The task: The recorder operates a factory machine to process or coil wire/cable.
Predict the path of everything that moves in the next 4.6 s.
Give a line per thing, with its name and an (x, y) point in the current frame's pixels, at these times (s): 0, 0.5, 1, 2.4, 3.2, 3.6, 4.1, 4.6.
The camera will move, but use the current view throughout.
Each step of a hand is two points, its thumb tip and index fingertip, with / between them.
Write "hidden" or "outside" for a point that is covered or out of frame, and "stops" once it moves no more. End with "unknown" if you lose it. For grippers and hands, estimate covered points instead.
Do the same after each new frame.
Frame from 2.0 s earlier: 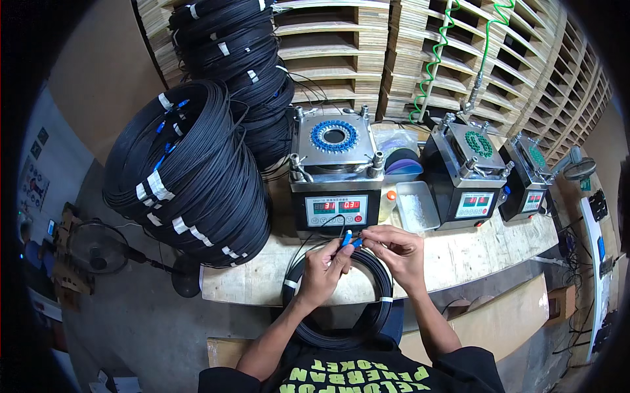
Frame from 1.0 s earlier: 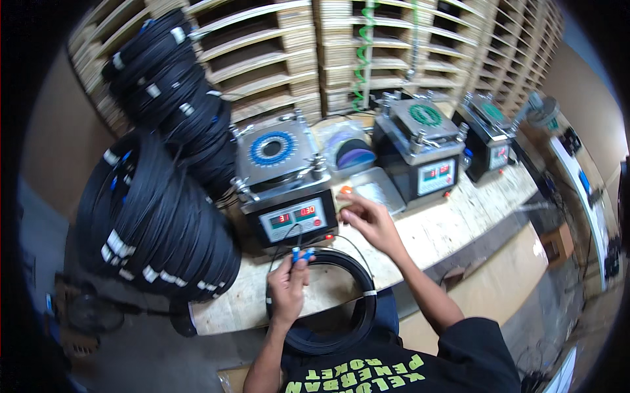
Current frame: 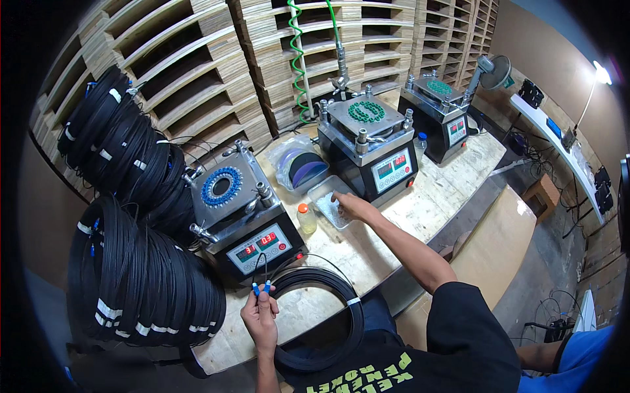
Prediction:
black cable coil with blue connectors: (313, 318) (303, 322) (287, 334) (291, 334) (297, 328) (310, 319) stops
left hand: (262, 292)/(272, 290) (268, 289)/(278, 285) (273, 286)/(282, 288) (243, 280)/(258, 271) (232, 316)/(237, 305) (237, 330)/(241, 320) (242, 303)/(240, 291) (238, 302)/(240, 299)
right hand: (341, 209)/(333, 200) (327, 200)/(328, 197) (270, 267)/(262, 260) (277, 287)/(259, 272) (307, 261)/(308, 263) (351, 252)/(334, 251) (318, 255)/(319, 255) (319, 257)/(316, 255)

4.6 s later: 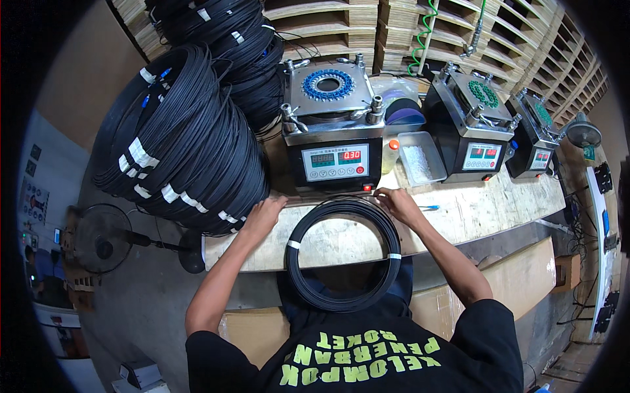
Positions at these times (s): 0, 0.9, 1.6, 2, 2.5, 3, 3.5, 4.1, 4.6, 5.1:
left hand: (281, 208)/(284, 205) (288, 210)/(298, 204) (320, 221)/(305, 226) (309, 226)/(302, 219) (313, 229)/(306, 225) (311, 234)/(303, 204) (315, 222)/(309, 222) (296, 210)/(298, 200) (304, 204)/(314, 227) (303, 244)/(306, 205)
right hand: (381, 200)/(379, 197) (384, 202)/(385, 199) (372, 224)/(382, 211) (371, 223)/(382, 210) (374, 219)/(383, 212) (373, 226)/(375, 211) (372, 227)/(374, 212) (374, 226)/(371, 211) (375, 227)/(372, 211) (378, 234)/(380, 210)

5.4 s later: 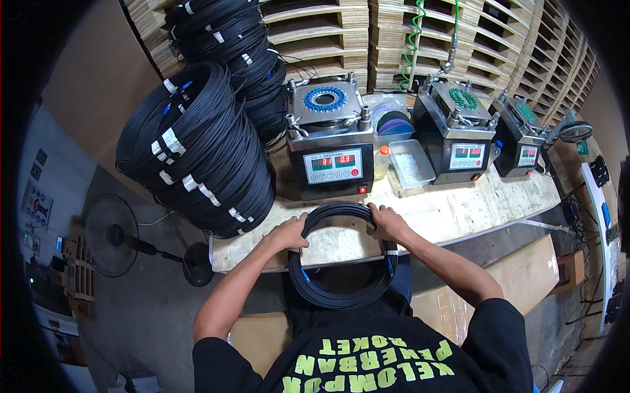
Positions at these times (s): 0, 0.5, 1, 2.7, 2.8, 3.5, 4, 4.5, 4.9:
left hand: (306, 244)/(304, 212) (302, 250)/(303, 215) (294, 246)/(305, 224) (304, 241)/(309, 239) (303, 240)/(309, 240) (301, 254)/(309, 251) (311, 254)/(313, 249) (310, 257)/(311, 252) (309, 267)/(310, 260)
right hand: (374, 235)/(373, 207) (381, 238)/(365, 201) (386, 241)/(366, 209) (388, 237)/(381, 236) (388, 236)/(380, 236) (386, 242)/(378, 242) (376, 240)/(371, 236) (383, 244)/(374, 240) (383, 247)/(375, 244)

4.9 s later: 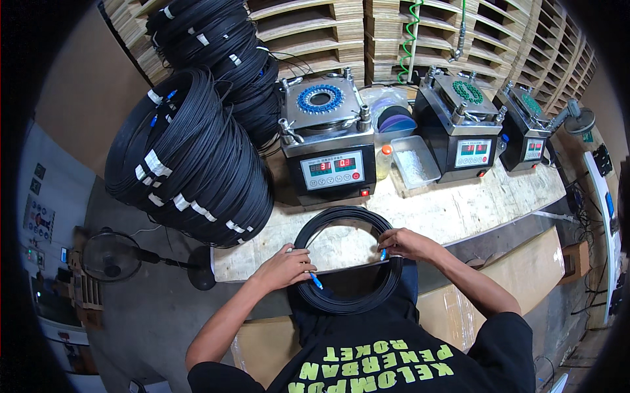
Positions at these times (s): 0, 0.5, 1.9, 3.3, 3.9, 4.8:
black cable coil with blue connectors: (348, 259) (348, 259) (346, 258) (118, 104) (140, 123) (137, 121)
left hand: (311, 277)/(313, 269) (311, 263)/(315, 258) (301, 276)/(317, 270) (78, 171)/(86, 151) (97, 180)/(108, 161) (102, 170)/(105, 163)
right hand: (387, 253)/(379, 250) (385, 249)/(381, 246) (402, 265)/(385, 260) (221, 56)/(184, 43) (210, 86)/(174, 78) (192, 94)/(173, 87)

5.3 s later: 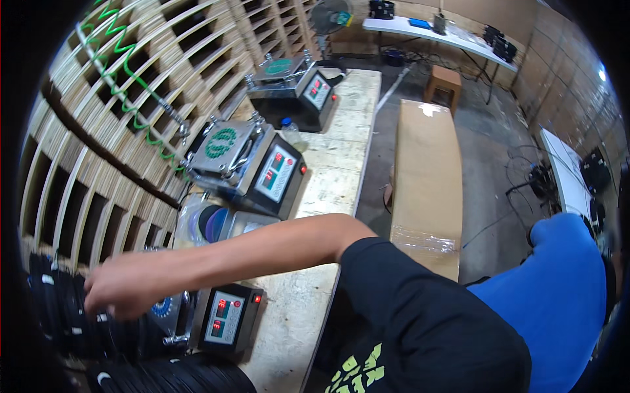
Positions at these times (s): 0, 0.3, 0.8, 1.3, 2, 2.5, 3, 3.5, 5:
black cable coil with blue connectors: (333, 75) (333, 75) (333, 75) (326, 80) (344, 79) (347, 54) (314, 75) (321, 47) (305, 84)
right hand: (116, 314)/(96, 321) (259, 118)/(238, 111) (359, 85)/(356, 85) (342, 85)/(350, 91) (368, 77)/(366, 85) (366, 41)/(364, 49) (328, 46)/(325, 53) (345, 6)/(334, 10) (332, 56)/(324, 55)

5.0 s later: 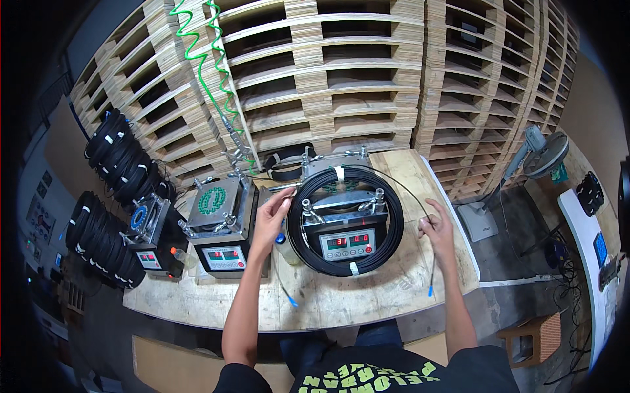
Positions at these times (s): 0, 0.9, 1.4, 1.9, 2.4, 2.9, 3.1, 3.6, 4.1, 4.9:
left hand: (287, 198)/(293, 190) (347, 278)/(353, 255) (251, 258)/(264, 256) (259, 246)/(270, 257) (301, 201)/(307, 202) (344, 215)/(346, 220) (350, 217)/(350, 223) (360, 231)/(349, 226) (343, 220)/(343, 223) (333, 215)/(335, 216)
right hand: (423, 219)/(422, 207) (366, 277)/(359, 268) (428, 239)/(412, 242) (417, 214)/(405, 226) (383, 192)/(369, 190) (362, 206)/(352, 199) (360, 208)/(350, 202) (360, 210)/(353, 221) (354, 227)/(350, 238) (357, 234)/(353, 242)

